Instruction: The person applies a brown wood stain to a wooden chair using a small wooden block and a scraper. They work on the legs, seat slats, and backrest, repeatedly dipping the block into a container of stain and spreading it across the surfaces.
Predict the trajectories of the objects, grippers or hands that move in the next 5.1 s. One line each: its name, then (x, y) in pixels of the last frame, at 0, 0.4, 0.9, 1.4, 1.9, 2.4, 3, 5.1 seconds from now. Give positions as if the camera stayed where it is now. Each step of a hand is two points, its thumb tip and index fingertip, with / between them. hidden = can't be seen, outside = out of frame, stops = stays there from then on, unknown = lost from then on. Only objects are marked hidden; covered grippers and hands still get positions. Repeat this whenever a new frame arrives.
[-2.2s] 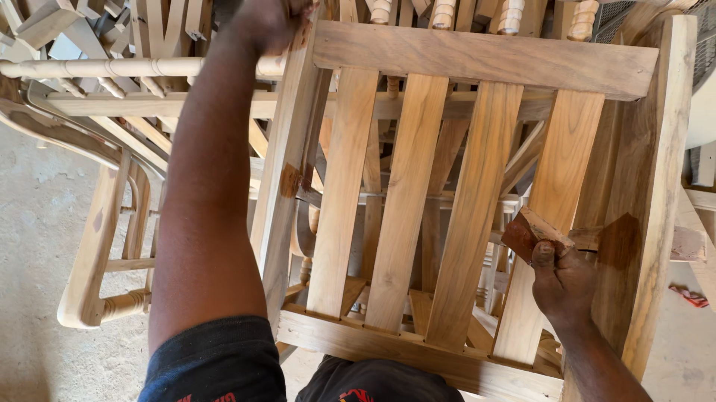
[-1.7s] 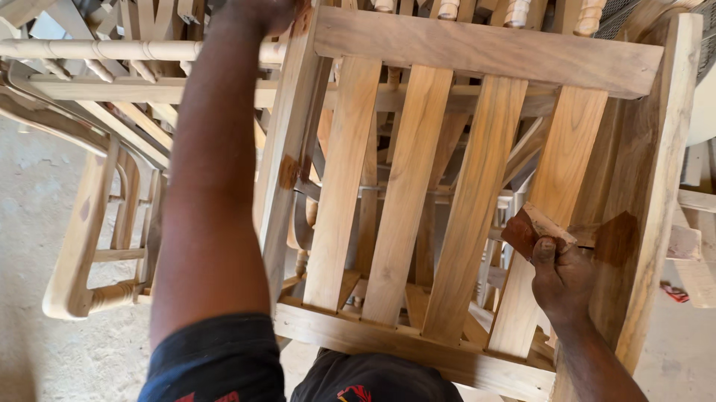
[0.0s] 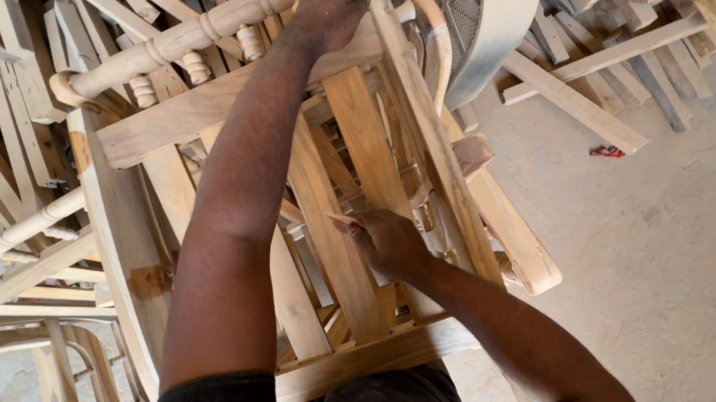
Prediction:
flat card with brown filler paste: (345, 221) (339, 226) (340, 223) (338, 226) (339, 226) (340, 226) (345, 220) (365, 198)
small dark metal scraper: hidden hidden hidden hidden (360, 56) (357, 25) hidden hidden
left hand: outside/(369, 0) (375, 30)/(379, 21) (372, 0)/outside (387, 38)/(386, 39) (349, 54)/(370, 37) (352, 37)/(354, 25) (335, 42)/(348, 34) (105, 121)/(110, 129)
right hand: (346, 226)/(349, 221) (342, 231)/(344, 227) (345, 229)/(347, 225) (344, 232)/(345, 228) (340, 231)/(348, 231) (341, 230)/(347, 230) (345, 224)/(353, 226) (369, 201)/(376, 202)

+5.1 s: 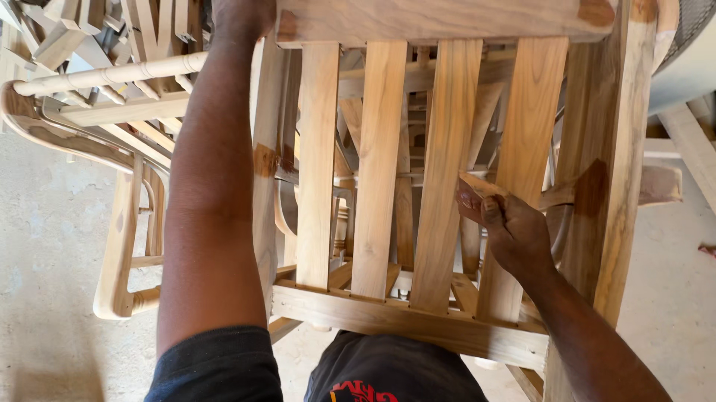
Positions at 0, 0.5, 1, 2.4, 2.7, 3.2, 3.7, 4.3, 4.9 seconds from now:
flat card with brown filler paste: (478, 194) (480, 200) (496, 181) (696, 353) outside outside outside outside outside
small dark metal scraper: hidden hidden hidden hidden hidden (392, 376) (505, 332) (484, 320) (514, 332)
right hand: (484, 200)/(484, 203) (486, 203)/(483, 208) (505, 182)/(503, 200) outside outside outside outside outside outside

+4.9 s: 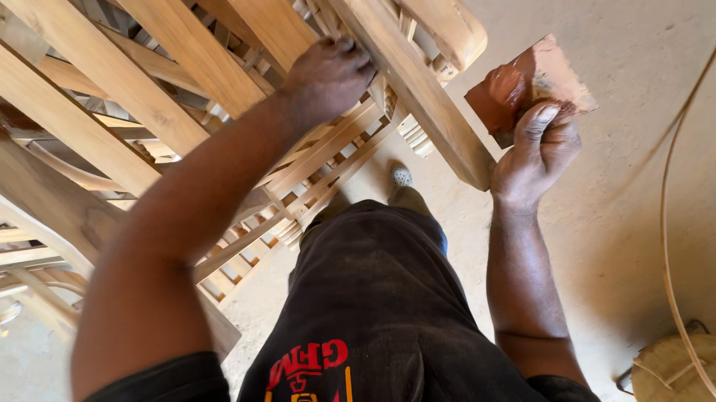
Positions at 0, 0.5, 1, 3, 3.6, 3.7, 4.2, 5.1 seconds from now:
flat card with brown filler paste: (528, 88) (535, 65) (463, 27) hidden outside (547, 12) (544, 194) (365, 204)
small dark metal scraper: (356, 49) (340, 118) hidden (258, 208) (318, 269) (317, 275) (336, 303) (351, 237)
left hand: (352, 87)/(360, 64) (332, 133)/(330, 113) (174, 228)/(152, 221) (262, 215)/(260, 203) (319, 270)/(327, 265) (315, 278)/(325, 271) (328, 308)/(328, 293) (361, 239)/(352, 230)
right hand: (549, 105)/(526, 132) (571, 74)/(570, 56) (517, 30)/(504, 22) unknown

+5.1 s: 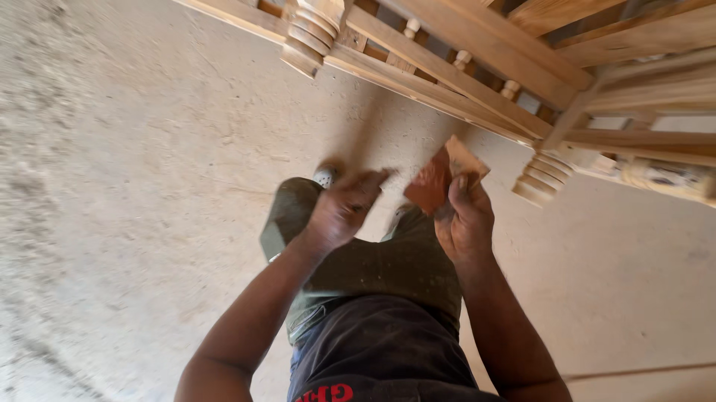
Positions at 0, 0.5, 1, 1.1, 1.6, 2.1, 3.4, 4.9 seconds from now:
flat card with brown filler paste: (445, 175) (425, 128) (463, 127) (458, 133) (464, 134) stops
small dark metal scraper: (378, 179) (399, 167) (334, 96) (326, 85) (311, 68) (321, 76) (334, 83) (338, 80)
left hand: (381, 194)/(395, 175) (396, 169)/(407, 152) (337, 97)/(334, 73) (324, 83)/(321, 54) (329, 75)/(310, 44) (327, 85)/(317, 49) (344, 88)/(332, 61) (344, 85)/(318, 59)
right hand: (461, 182)/(447, 170) (431, 130)/(428, 125) (474, 130)/(470, 121) (468, 135)/(464, 123) (475, 134)/(470, 126) stops

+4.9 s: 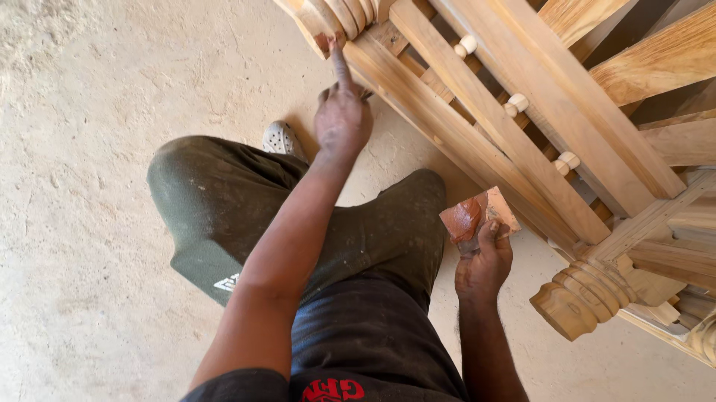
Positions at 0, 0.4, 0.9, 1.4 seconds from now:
small dark metal scraper: (354, 92) (312, 59) (324, 61) (329, 65)
left hand: (358, 100)/(340, 60) (320, 80)/(326, 27) (346, 73)/(334, 29) (354, 81)/(340, 41)

